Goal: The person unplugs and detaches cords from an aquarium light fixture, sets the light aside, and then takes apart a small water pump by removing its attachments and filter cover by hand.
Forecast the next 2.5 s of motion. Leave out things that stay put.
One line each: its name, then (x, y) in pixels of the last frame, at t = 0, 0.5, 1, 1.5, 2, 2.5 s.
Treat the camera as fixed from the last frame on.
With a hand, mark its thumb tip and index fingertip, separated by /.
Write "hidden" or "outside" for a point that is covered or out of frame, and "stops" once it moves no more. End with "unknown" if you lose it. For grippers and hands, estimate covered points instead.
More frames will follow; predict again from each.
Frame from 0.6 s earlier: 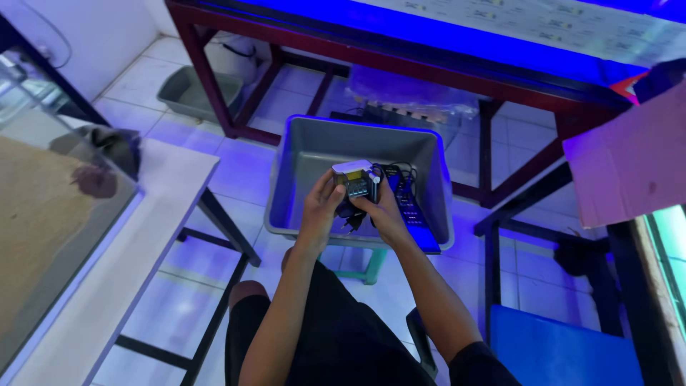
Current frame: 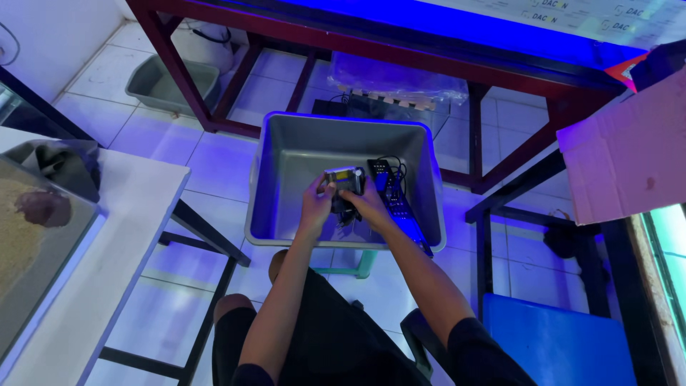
small black water pump with cord: (345, 187) (341, 199) (340, 198) (337, 213) stops
left hand: (335, 182)/(328, 172) (338, 200)/(342, 195) (340, 202)/(338, 199) (325, 181)/(325, 170) (246, 221)/(240, 192) (108, 313)/(94, 277)
right hand: (334, 189)/(347, 175) (333, 205)/(349, 183) (336, 205)/(350, 178) (331, 187)/(340, 161) (257, 223)/(251, 181) (126, 306)/(105, 254)

